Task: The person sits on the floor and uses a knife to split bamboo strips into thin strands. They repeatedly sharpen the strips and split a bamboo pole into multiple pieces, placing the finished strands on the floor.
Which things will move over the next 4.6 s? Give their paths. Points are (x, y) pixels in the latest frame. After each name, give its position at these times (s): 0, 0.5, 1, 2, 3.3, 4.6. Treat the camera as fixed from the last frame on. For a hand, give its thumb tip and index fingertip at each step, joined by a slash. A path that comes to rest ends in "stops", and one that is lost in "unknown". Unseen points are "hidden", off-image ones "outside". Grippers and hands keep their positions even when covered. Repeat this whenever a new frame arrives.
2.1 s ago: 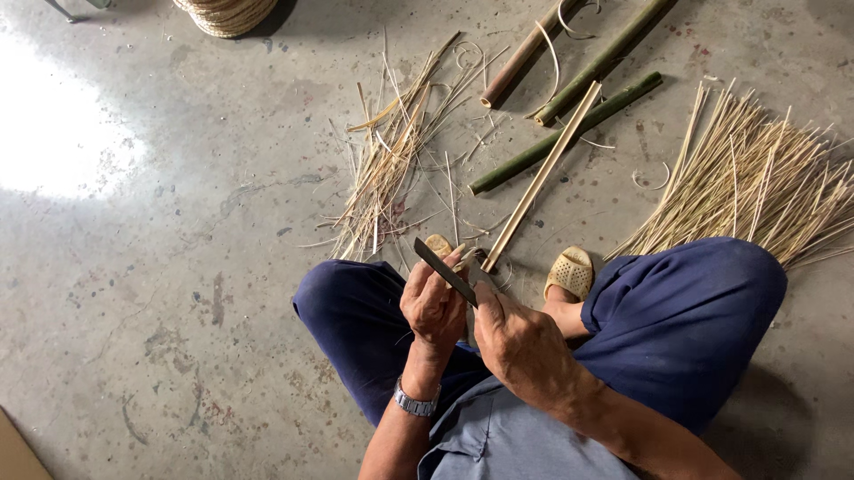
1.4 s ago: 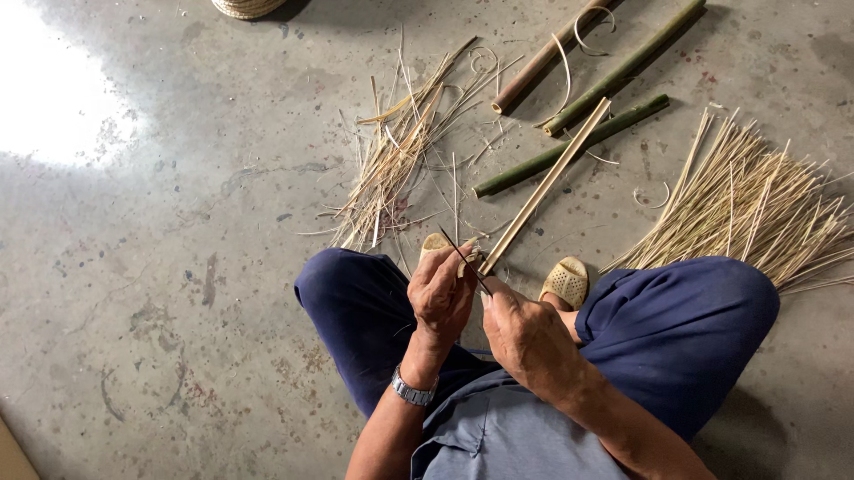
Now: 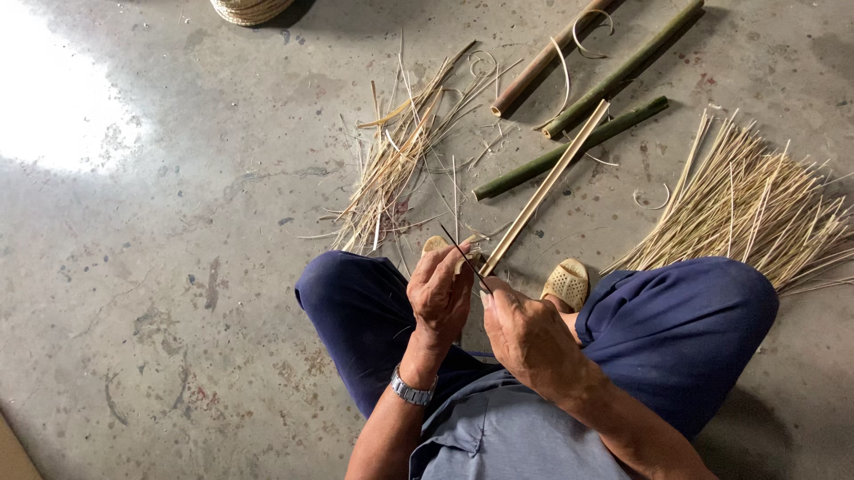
knife with wooden handle: (483, 283) (480, 284) (476, 294) (483, 271) (481, 277) (514, 245)
wide split bamboo slat: (466, 260) (470, 255) (467, 258) (466, 260) (466, 255) (491, 240)
left hand: (469, 261)/(466, 243) (473, 263)/(467, 243) (468, 267)/(460, 251) (457, 276)/(441, 243) (472, 258)/(468, 227) (403, 201)/(349, 129)
right hand: (483, 306)/(490, 301) (483, 307)/(488, 293) (475, 317)/(488, 315) (492, 296)/(503, 298) (484, 300)/(499, 305) (525, 301)/(533, 284)

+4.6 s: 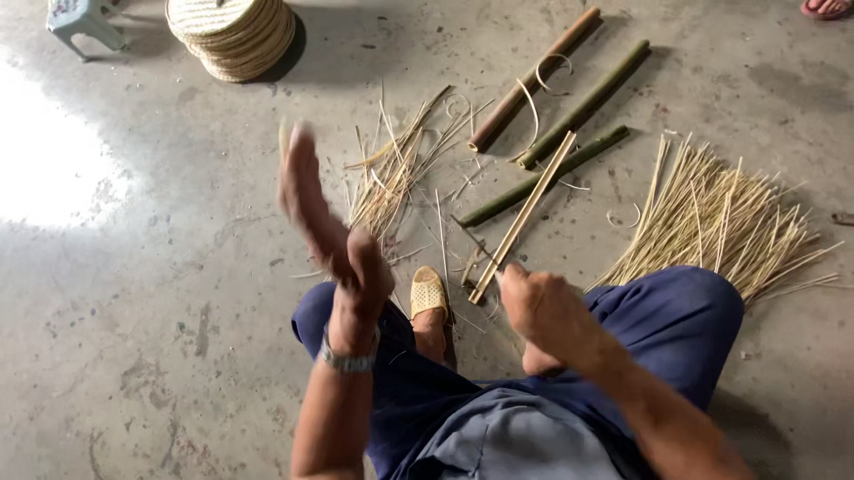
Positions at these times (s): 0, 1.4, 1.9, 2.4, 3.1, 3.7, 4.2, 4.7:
knife with wooden handle: (495, 263) hidden (495, 266) (481, 271) (474, 276) (468, 278) (478, 273) (479, 275)
wide split bamboo slat: (474, 260) (462, 242) (462, 254) (454, 256) (459, 257) stops
left hand: (389, 224)/(336, 164) (470, 254)/(472, 246) (464, 260)/(466, 240) stops
right hand: (512, 315)/(517, 298) (520, 257)/(527, 270) (490, 281)/(498, 297) (477, 286)/(487, 307) (470, 288)/(479, 289) (469, 293)/(478, 292) (479, 291)/(493, 296) (483, 293)/(496, 299)

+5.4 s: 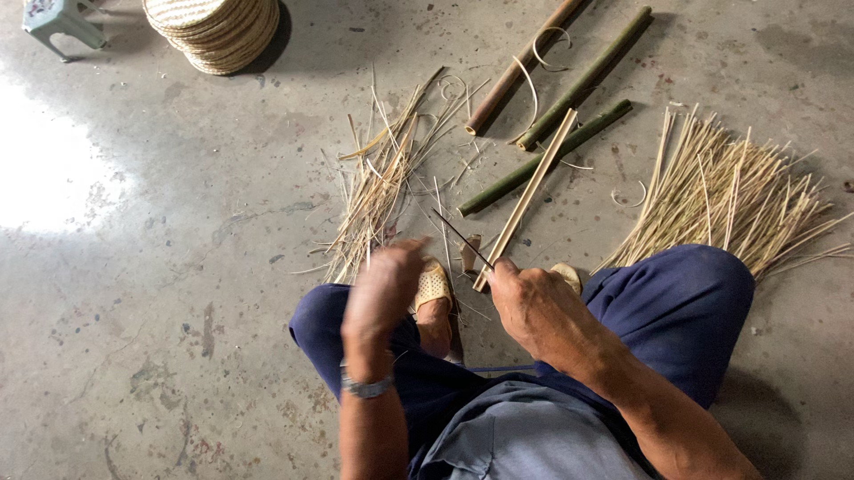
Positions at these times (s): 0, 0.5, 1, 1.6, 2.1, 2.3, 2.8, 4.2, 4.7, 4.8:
knife with wooden handle: (487, 263) (507, 244) (513, 213) (606, 171) (613, 160) (596, 193) (618, 147) (574, 220) (542, 241) (538, 245)
wide split bamboo slat: (470, 253) (484, 241) (482, 215) (527, 177) (526, 166) (565, 133) (578, 137) (611, 131) (588, 124) (586, 126)
left hand: (428, 252)/(404, 231) (452, 179)/(413, 89) (485, 236)/(489, 227) (478, 256)/(481, 259) (473, 264)/(475, 270) (485, 249)/(486, 255) (461, 282)/(460, 284) (452, 275)/(439, 284) (465, 269)/(452, 275) (470, 266)/(462, 271)
right hand: (495, 286)/(507, 288) (516, 275)/(527, 276) (523, 211)/(525, 213) (592, 159)/(589, 190) (598, 141)/(581, 181) (579, 171)/(581, 202) (618, 142)/(626, 170) (562, 195)/(557, 229) (526, 222)/(524, 251) (532, 220)/(524, 252)

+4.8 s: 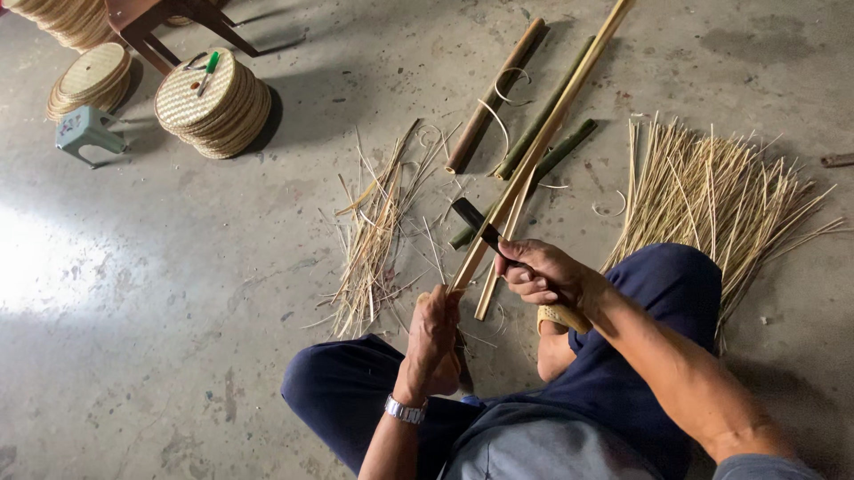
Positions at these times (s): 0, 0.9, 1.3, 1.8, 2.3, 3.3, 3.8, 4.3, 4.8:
knife with wooden handle: (515, 261) (544, 271) (529, 281) (601, 165) (600, 174) (585, 180) (584, 191) (578, 205) (565, 186)
wide split bamboo slat: (538, 149) (511, 234) (420, 212) (477, 284) (488, 281) (503, 299) (503, 310) (488, 303) (485, 303)
left hand: (459, 292)/(453, 298) (448, 295)/(460, 301) (420, 197)/(434, 193) (468, 304)/(482, 320) (476, 312)/(485, 329) (495, 321)/(505, 337) (501, 327)/(502, 346) (488, 320)/(483, 323) (458, 378)/(450, 384)
right hand: (505, 239)/(503, 270) (520, 271)/(531, 269) (513, 279)/(506, 279) (607, 136)/(580, 157) (598, 143)/(581, 163) (581, 154)/(571, 173) (576, 162)/(570, 181) (557, 189)/(558, 205) (561, 178)/(565, 191)

